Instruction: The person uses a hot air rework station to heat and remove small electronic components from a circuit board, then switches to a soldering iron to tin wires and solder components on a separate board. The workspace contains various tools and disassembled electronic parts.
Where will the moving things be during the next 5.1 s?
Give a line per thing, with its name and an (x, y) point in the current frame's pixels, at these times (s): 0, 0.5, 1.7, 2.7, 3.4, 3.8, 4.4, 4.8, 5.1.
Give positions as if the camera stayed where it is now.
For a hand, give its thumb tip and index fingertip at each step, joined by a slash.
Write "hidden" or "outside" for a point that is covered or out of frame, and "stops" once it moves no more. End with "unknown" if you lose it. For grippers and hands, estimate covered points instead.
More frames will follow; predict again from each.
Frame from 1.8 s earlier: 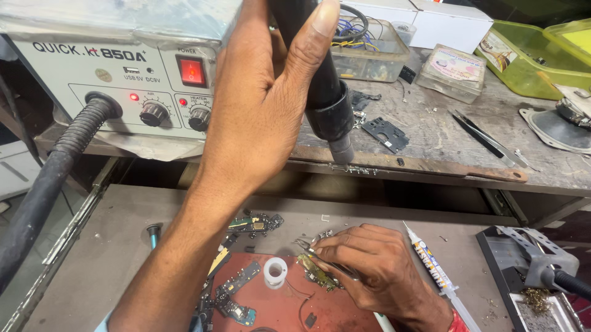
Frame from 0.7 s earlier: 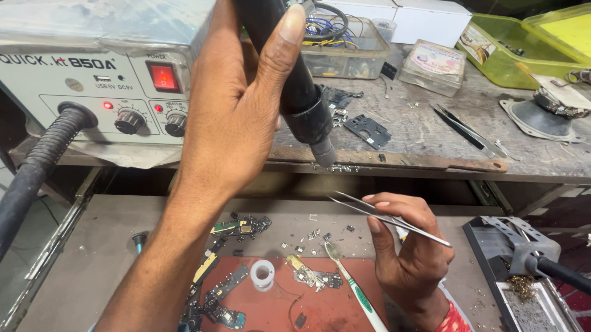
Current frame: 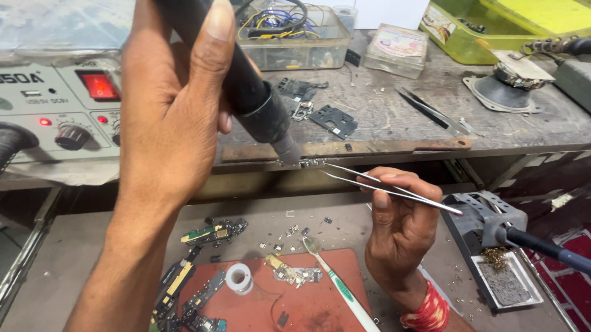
left hand: (224, 14)/(225, 18) (221, 17)/(217, 6) (229, 30)/(226, 18) (243, 32)/(232, 9) (248, 35)/(233, 12) (250, 35)/(237, 12) (249, 34)/(236, 8) (245, 34)/(235, 9) (249, 32)/(237, 9)
right hand: (378, 193)/(392, 181) (374, 192)/(388, 179) (347, 191)/(351, 181) stops

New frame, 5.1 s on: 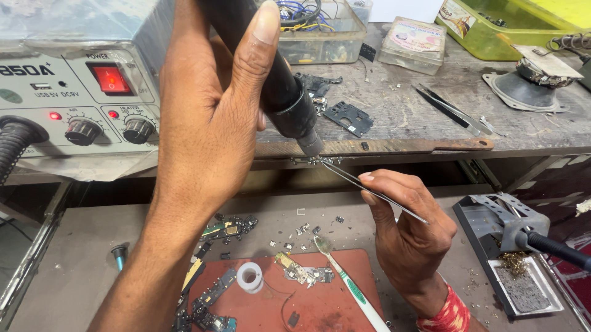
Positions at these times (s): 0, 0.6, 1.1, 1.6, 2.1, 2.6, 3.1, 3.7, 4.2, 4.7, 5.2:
left hand: (272, 19)/outside (262, 16)/outside (254, 16)/outside (249, 8)/outside outside outside outside outside outside outside outside
right hand: (363, 190)/(369, 180) (365, 191)/(371, 179) (368, 193)/(373, 181) (416, 187)/(419, 180) (408, 187)/(404, 176) (432, 176)/(445, 170) (416, 171)/(438, 157) (406, 171)/(427, 162) (397, 172)/(416, 162) (395, 171)/(413, 162) (391, 172)/(409, 161)

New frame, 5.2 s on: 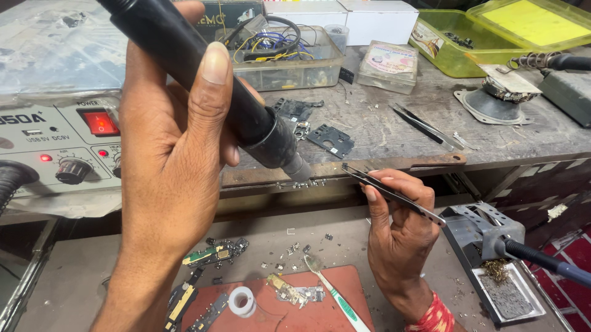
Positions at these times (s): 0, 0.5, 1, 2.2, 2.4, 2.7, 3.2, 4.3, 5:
tiny black connector component: (344, 166) (346, 166) (345, 168) (321, 184) stops
left hand: (214, 57)/(202, 9) (199, 52)/(197, 5) (198, 52)/(197, 11) (233, 64)/(215, 13) (230, 61)/(214, 12) (232, 52)/(215, 13) (232, 63)/(215, 11) stops
right hand: (369, 191)/(385, 179) (373, 190)/(389, 179) (374, 190)/(388, 181) (347, 214)/(364, 207) (344, 213)/(360, 206) (342, 213)/(361, 207) (338, 214)/(354, 212) (334, 218)/(351, 212) (358, 213)/(381, 202)

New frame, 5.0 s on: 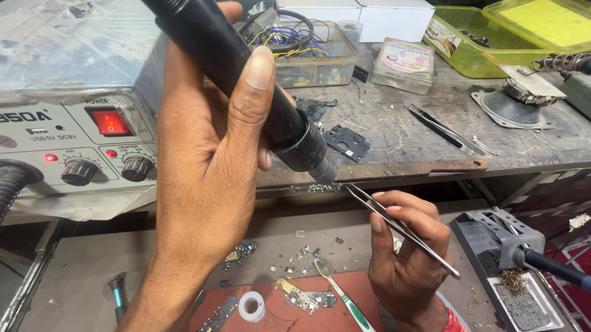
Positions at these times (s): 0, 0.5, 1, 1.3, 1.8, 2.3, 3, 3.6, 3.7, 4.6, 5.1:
left hand: (262, 64)/(238, 9) (257, 61)/(236, 12) (256, 62)/(237, 14) (257, 64)/(239, 15) (280, 63)/(259, 13) (313, 50)/(295, 19) outside/(317, 5) (332, 5)/outside (322, 16)/(292, 14) (296, 39)/(283, 58) (320, 43)/(299, 47)
right hand: (375, 219)/(401, 209) (374, 211)/(393, 201) (367, 213)/(383, 203) (369, 213)/(385, 202) (374, 211)/(393, 200) (378, 210)/(400, 199) (387, 208)/(410, 200) (387, 207)/(415, 197) (389, 206)/(416, 196) stops

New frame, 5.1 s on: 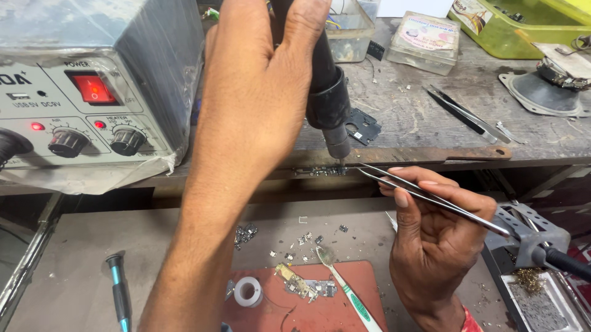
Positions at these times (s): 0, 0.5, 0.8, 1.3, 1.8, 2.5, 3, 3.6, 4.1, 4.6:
left hand: outside/(298, 3) outside/(285, 21) outside/(296, 25) outside/(287, 23) outside/(296, 25) outside/(286, 26) outside/(289, 15) outside/(292, 14) outside/(289, 25) outside
right hand: (399, 192)/(432, 183) (394, 197)/(426, 186) (394, 197)/(421, 188) (389, 198)/(417, 188) (388, 197)/(415, 188) (389, 195)/(414, 185) (388, 196)/(412, 185) (390, 196)/(417, 185) stops

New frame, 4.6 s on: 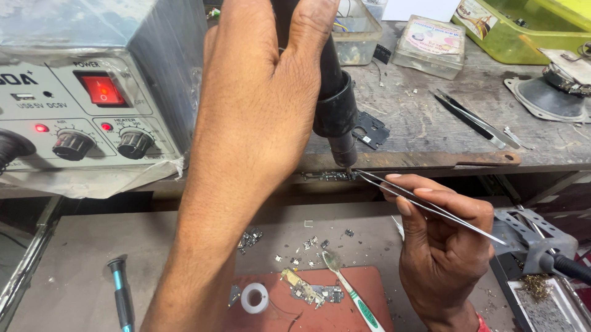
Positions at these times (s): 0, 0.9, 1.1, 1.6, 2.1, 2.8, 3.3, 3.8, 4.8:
left hand: outside/(298, 2) outside/(306, 19) outside/(318, 21) outside/(323, 38) (346, 2)/(327, 29) outside/(327, 27) (336, 7)/(326, 27) (347, 2)/(326, 17) outside
right hand: (404, 201)/(430, 191) (401, 205)/(425, 193) (410, 200)/(437, 192) (400, 204)/(424, 194) (400, 205)/(423, 194) (398, 205)/(419, 194) (397, 204)/(421, 193) (395, 206)/(417, 194) (404, 207)/(431, 197)

